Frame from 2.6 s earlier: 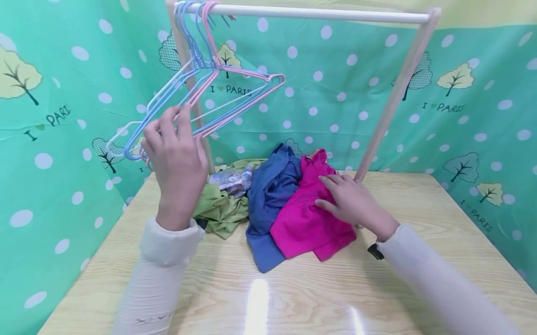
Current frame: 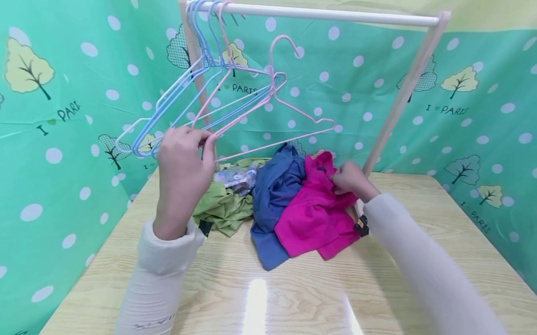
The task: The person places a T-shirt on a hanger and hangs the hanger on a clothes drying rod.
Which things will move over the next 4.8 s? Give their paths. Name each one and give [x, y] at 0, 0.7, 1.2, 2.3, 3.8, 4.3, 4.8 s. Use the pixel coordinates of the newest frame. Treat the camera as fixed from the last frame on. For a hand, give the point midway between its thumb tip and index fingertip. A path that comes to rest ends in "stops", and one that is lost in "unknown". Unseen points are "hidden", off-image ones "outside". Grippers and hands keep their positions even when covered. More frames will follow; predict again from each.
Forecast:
pink wire hanger: [272, 123] [286, 154] [293, 158] [297, 149] [297, 140] [300, 143] [303, 139]
magenta T-shirt: [317, 208] [318, 211] [317, 211] [321, 201] [321, 200] [321, 199] [324, 197]
left hand: [208, 137] [233, 156] [247, 164] [252, 161] [237, 156] [241, 157] [242, 155]
right hand: [333, 182] [330, 180] [335, 178] [309, 142] [330, 136] [315, 129] [321, 124]

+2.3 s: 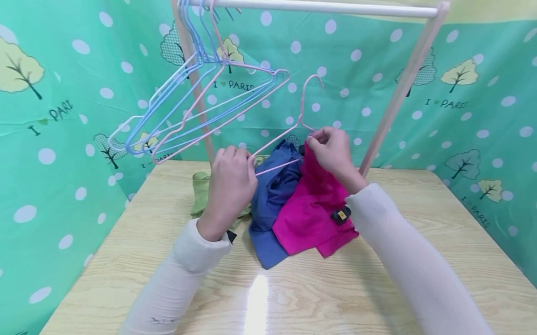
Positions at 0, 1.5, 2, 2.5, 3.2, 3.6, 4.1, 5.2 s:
pink wire hanger: [294, 146] [293, 137] [296, 140] [299, 136] [305, 132] [308, 129] [308, 127] [322, 123]
magenta T-shirt: [315, 200] [317, 195] [317, 193] [318, 191] [316, 190] [319, 189] [326, 191] [321, 189]
left hand: [248, 159] [233, 154] [236, 155] [238, 153] [245, 156] [266, 147] [316, 173] [305, 180]
right hand: [307, 139] [328, 133] [312, 125] [318, 120] [309, 112] [312, 108] [314, 108] [330, 105]

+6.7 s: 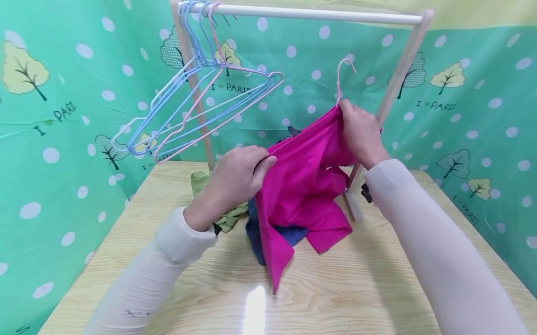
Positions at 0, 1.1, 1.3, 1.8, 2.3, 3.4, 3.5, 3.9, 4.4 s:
pink wire hanger: [336, 116] [335, 113] [339, 111] [340, 110] [330, 114] [301, 118] [299, 118] [290, 116] [278, 100]
magenta T-shirt: [302, 181] [292, 181] [287, 176] [282, 162] [284, 171] [277, 171] [275, 171] [273, 168] [269, 156]
left hand: [267, 166] [250, 161] [241, 169] [213, 135] [234, 139] [239, 135] [236, 133] [226, 127] [209, 113]
right hand: [342, 109] [339, 115] [344, 113] [344, 112] [335, 115] [307, 115] [308, 115] [317, 118] [330, 112]

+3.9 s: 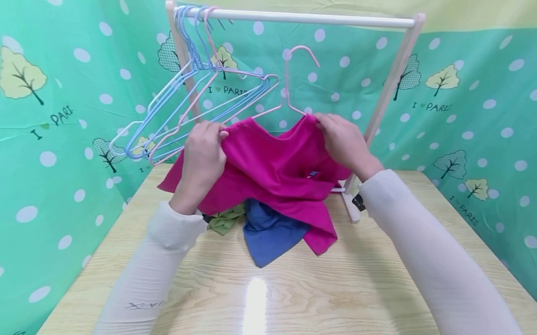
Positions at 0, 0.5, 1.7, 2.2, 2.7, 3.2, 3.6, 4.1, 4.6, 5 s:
pink wire hanger: [285, 118] [273, 102] [285, 107] [286, 109] [282, 114] [281, 121] [280, 125] [278, 126] [279, 120] [280, 115]
magenta T-shirt: [268, 169] [264, 158] [270, 162] [269, 164] [271, 169] [270, 174] stops
left hand: [221, 130] [204, 116] [206, 134] [202, 134] [227, 131] [225, 135] [227, 139] [229, 142] stops
right hand: [312, 120] [326, 114] [323, 113] [326, 117] [322, 122] [313, 119] [298, 122] [275, 121] [262, 111] [260, 109]

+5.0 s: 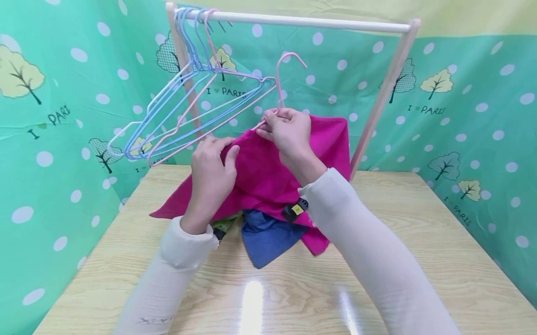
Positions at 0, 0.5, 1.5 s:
pink wire hanger: [279, 116] [287, 101] [345, 82]
magenta T-shirt: [268, 177] [274, 168] [314, 183]
left hand: [232, 142] [190, 126] [167, 127]
right hand: [259, 110] [271, 96] [332, 75]

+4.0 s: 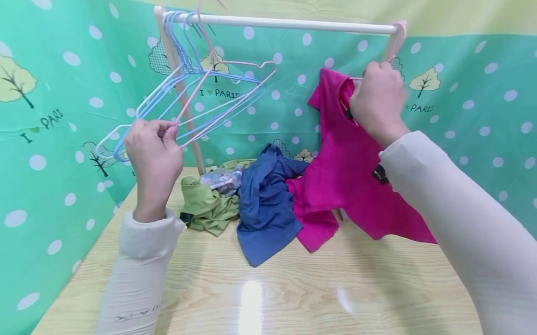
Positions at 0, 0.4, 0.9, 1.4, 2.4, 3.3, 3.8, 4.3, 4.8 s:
pink wire hanger: [214, 97] [216, 101] [220, 104] [237, 124] [244, 137] [248, 143] [246, 153] [243, 154] [246, 158]
left hand: [170, 126] [166, 134] [159, 142] [172, 156] [189, 160] [190, 164] [184, 165] [178, 167] [181, 171]
right hand: [362, 78] [323, 105] [297, 130] [272, 158] [266, 191] [284, 181] [297, 175] [301, 169] [303, 162]

